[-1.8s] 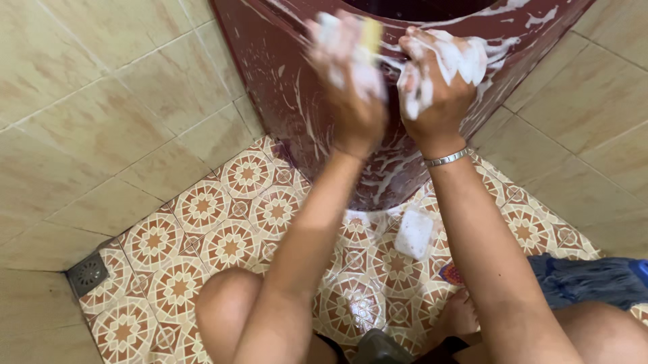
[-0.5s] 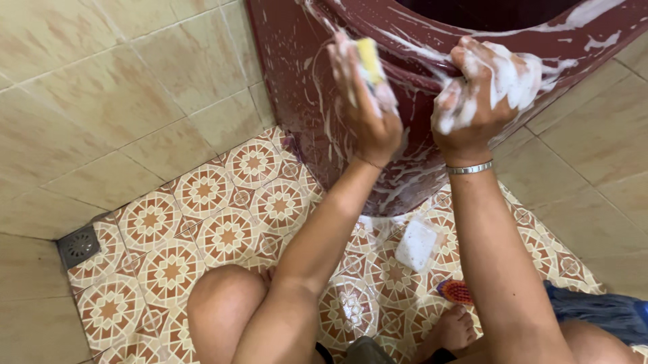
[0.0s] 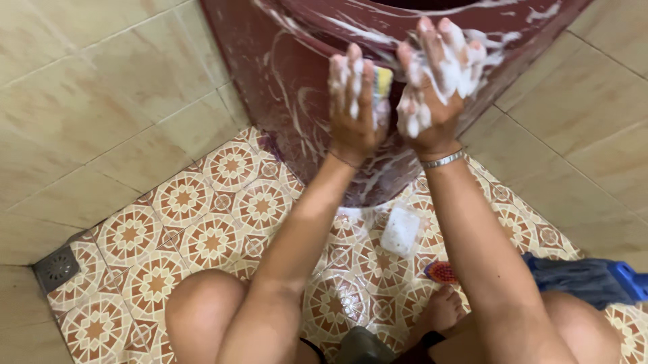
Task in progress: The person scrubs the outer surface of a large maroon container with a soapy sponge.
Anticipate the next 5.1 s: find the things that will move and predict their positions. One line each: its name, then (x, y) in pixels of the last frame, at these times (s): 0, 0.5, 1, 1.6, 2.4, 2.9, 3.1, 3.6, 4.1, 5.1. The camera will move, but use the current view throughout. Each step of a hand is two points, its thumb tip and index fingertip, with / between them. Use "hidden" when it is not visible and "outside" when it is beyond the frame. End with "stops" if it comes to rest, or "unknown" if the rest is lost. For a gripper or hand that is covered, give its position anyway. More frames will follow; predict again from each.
yellow and green sponge: (380, 86) (504, 26) (486, 13) (346, 145) hidden hidden hidden (326, 124) (289, 161) (311, 124)
left hand: (379, 96)/(366, 65) (478, 41)/outside (480, 69)/(516, 19) (350, 147)/(354, 130) (492, 28)/(487, 10) (440, 50)/(445, 21) (416, 52)/(414, 31) (339, 128)/(329, 113) (294, 161)/(281, 159) (326, 135)/(301, 124)
right hand: (409, 90)/(400, 45) (473, 118)/(466, 111) (479, 117)/(469, 111) (464, 126)/(444, 120) (427, 145)/(410, 144) (416, 146)/(396, 146) (401, 156)/(381, 157) (403, 167)/(384, 167) (398, 175)/(383, 180) (369, 173)/(359, 173)

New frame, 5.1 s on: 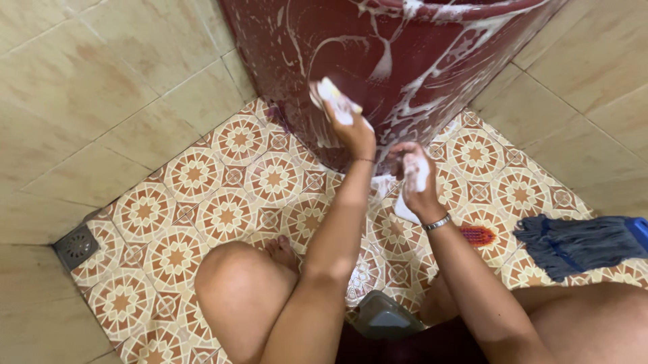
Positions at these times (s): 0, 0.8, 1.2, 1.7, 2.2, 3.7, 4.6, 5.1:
yellow and green sponge: (336, 98) (391, 86) (414, 114) (420, 104) (429, 93) (426, 126) (386, 122) (358, 83)
left hand: (353, 110)/(326, 98) (385, 105)/(380, 86) (401, 125)/(407, 111) (410, 112)/(398, 77) (358, 93)/(368, 82) (329, 117)/(337, 108) (326, 125)/(336, 117) (318, 123)/(328, 114)
right hand: (407, 153)/(393, 153) (411, 141)/(415, 130) (425, 132)/(433, 119) (435, 110)/(445, 99) (417, 107)/(450, 88) (417, 134)/(442, 123) (381, 143)/(388, 117) (363, 121)/(354, 92)

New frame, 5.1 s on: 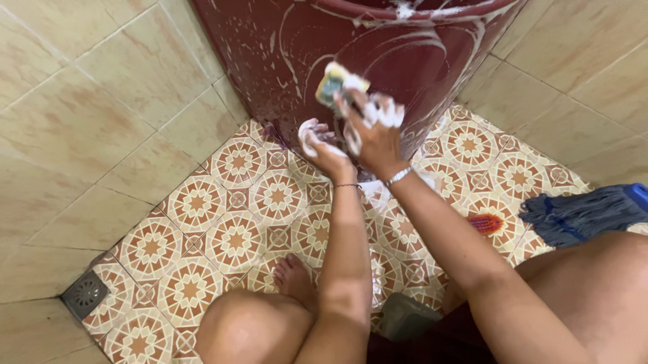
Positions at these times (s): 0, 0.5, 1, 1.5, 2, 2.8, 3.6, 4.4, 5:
yellow and green sponge: (340, 87) (324, 102) (333, 55) (311, 100) (330, 118) (322, 134) (317, 106) (315, 77) (376, 63)
left hand: (306, 131)/(315, 120) (334, 116)/(302, 121) (345, 61)/(313, 39) (332, 112)/(309, 109) (350, 123)/(322, 125) (343, 140)/(319, 144) (325, 107)/(307, 95) (325, 84)/(298, 68) (397, 71)/(389, 46)
right hand: (350, 123)/(338, 96) (396, 151)/(383, 130) (425, 161)/(423, 138) (426, 160)/(426, 136) (429, 161)/(427, 138) (411, 128)/(442, 84) (404, 149)/(439, 94) (403, 152)/(440, 97) (403, 154)/(440, 99)

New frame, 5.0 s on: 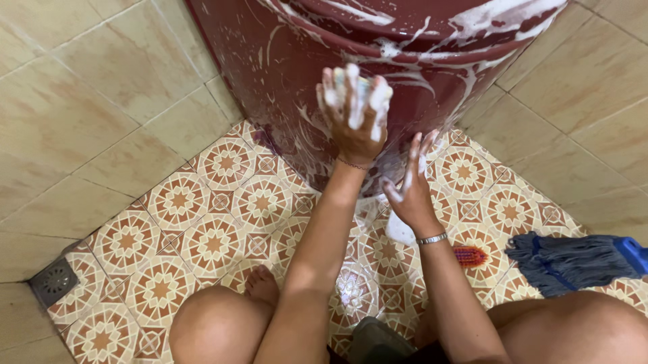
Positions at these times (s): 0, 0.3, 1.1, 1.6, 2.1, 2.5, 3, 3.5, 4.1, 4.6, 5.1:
yellow and green sponge: (360, 91) (374, 136) (394, 203) (385, 204) (392, 187) (458, 109) (402, 137) (397, 128) (420, 110) (361, 122) (395, 94)
left hand: (381, 101)/(374, 77) (384, 143)/(390, 134) (375, 216)/(365, 199) (373, 216)/(378, 207) (360, 212)/(363, 205) (346, 193)/(351, 184) (340, 178)/(343, 167) (342, 179)/(346, 170) (339, 181)/(344, 172) (337, 182)/(340, 173) (337, 161)/(341, 152)
right hand: (384, 180)/(423, 132) (395, 175)/(423, 136) (398, 212)/(398, 206) (387, 217)/(386, 198) (397, 185)/(402, 180) (446, 126)/(469, 112) (382, 150)/(409, 132) (371, 145)/(389, 131) (406, 105)/(427, 109) (359, 134)/(386, 109) (385, 130)/(409, 108)

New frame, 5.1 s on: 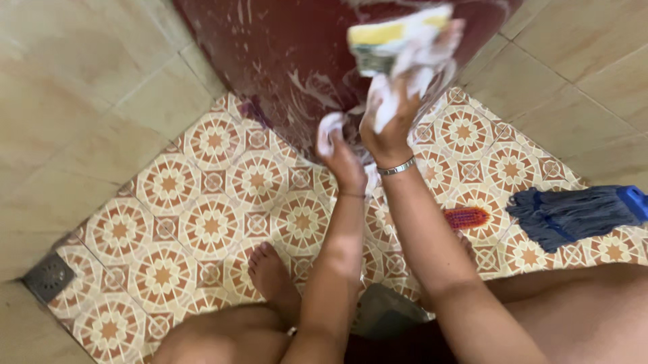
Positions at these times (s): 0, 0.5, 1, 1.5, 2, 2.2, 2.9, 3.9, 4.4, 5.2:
yellow and green sponge: (395, 42) (353, 52) outside outside outside outside outside (393, 118) (415, 54) (464, 68)
left hand: (335, 129)/(339, 119) (358, 65)/(311, 50) (288, 17)/outside outside outside outside (319, 17)/outside (379, 135)/(396, 126) (422, 76)/(432, 59) (460, 99)/(469, 74)
right hand: (386, 87)/(412, 58) (413, 100)/(403, 77) (396, 20)/outside (388, 44)/(402, 12) (374, 58)/(383, 2) (370, 45)/outside (402, 127)/(397, 102) (434, 167)/(443, 143) (431, 168)/(437, 150) (409, 171)/(410, 163)

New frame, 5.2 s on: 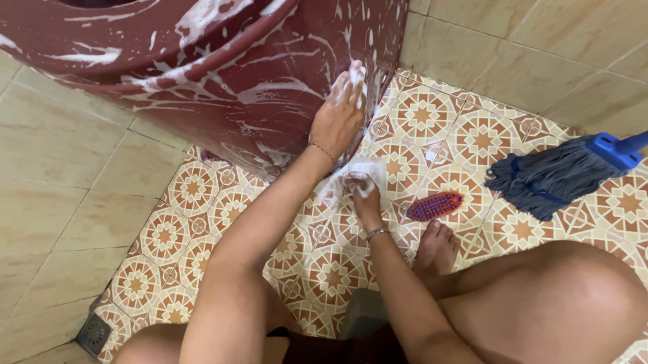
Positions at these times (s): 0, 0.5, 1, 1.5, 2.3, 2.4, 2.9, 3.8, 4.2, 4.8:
yellow and green sponge: (350, 85) (333, 154) (306, 188) (331, 186) (348, 192) (353, 192) (336, 169) (327, 182) (332, 119) (322, 166)
left hand: (357, 115)/(359, 88) (328, 174)/(336, 159) (301, 200)/(308, 182) (291, 209)/(288, 199) (317, 215)/(317, 205) (320, 215)/(318, 202) (329, 201)/(332, 193) (296, 207)/(301, 201) (297, 207)/(302, 197) (290, 205)/(295, 197)
right hand: (351, 183)/(350, 175) (364, 187)/(361, 179) (342, 192)/(343, 182) (329, 192)/(337, 176) (360, 207)/(354, 191) (362, 204)/(358, 188) (329, 178)/(339, 165) (313, 182)/(329, 167) (331, 137)/(346, 111) (325, 166)/(335, 153)

